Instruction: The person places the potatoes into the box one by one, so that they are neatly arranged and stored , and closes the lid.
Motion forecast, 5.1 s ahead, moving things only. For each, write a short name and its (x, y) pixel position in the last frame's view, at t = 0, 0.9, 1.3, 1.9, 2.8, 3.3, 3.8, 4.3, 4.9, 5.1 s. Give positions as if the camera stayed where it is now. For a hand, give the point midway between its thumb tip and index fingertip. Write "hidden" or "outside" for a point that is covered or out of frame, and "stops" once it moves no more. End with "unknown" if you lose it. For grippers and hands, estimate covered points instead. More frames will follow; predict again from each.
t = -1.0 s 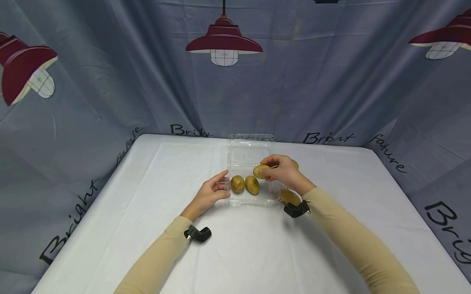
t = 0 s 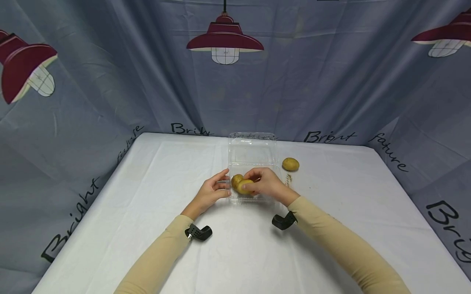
right hand: (247, 185) (243, 189) (243, 189) (251, 180) (287, 168) (302, 176) (301, 184) (296, 188) (291, 193) (289, 195)

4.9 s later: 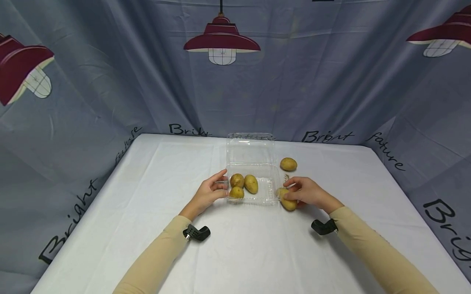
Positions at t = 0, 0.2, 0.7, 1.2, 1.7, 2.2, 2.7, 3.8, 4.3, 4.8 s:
long yellow potato: (287, 199) (287, 199) (286, 199) (286, 199) (293, 188) (291, 178) (277, 175) (256, 186) (256, 187) (255, 193)
right hand: (288, 193) (287, 194) (285, 196) (286, 194) (294, 183) (291, 172) (278, 170) (257, 182) stops

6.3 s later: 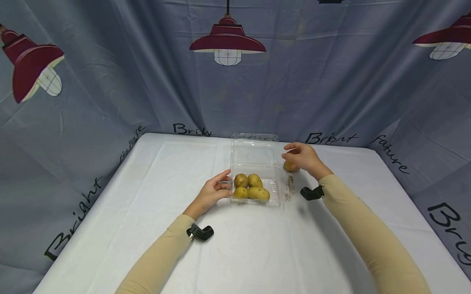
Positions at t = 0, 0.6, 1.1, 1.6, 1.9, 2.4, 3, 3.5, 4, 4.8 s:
oval yellow potato: (291, 166) (291, 166) (291, 166) (292, 165) (291, 165) (289, 166) (288, 167) (289, 167) (293, 161) (279, 152)
right hand: (288, 152) (302, 150) (303, 154) (300, 156) (298, 158) (292, 160) (290, 162) (290, 162) (294, 156) (279, 149)

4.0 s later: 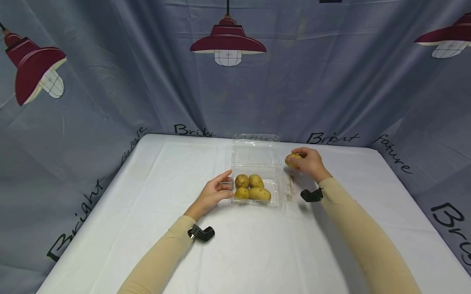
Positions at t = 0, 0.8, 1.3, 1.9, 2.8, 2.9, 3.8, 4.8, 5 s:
oval yellow potato: (294, 161) (280, 153) (272, 161) (269, 171) (269, 179) (268, 180) (271, 183) stops
right hand: (295, 156) (280, 149) (272, 159) (268, 169) (268, 178) (268, 179) (270, 171) (280, 164) (285, 163)

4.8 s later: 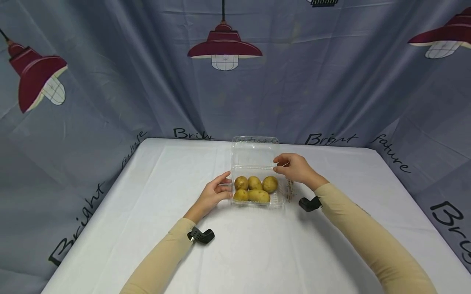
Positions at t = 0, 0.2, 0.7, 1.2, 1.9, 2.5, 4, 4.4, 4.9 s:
clear plastic box's hinged lid: (255, 155) (255, 155) (255, 155) (255, 155) (256, 151) (258, 147) (258, 177) (257, 182) (256, 185)
left hand: (234, 183) (233, 180) (229, 159) (232, 146) (233, 141) (231, 137) (236, 174) (235, 185) (235, 189)
right hand: (278, 166) (283, 164) (291, 158) (290, 154) (286, 153) (292, 146) (289, 169) (289, 178) (289, 188)

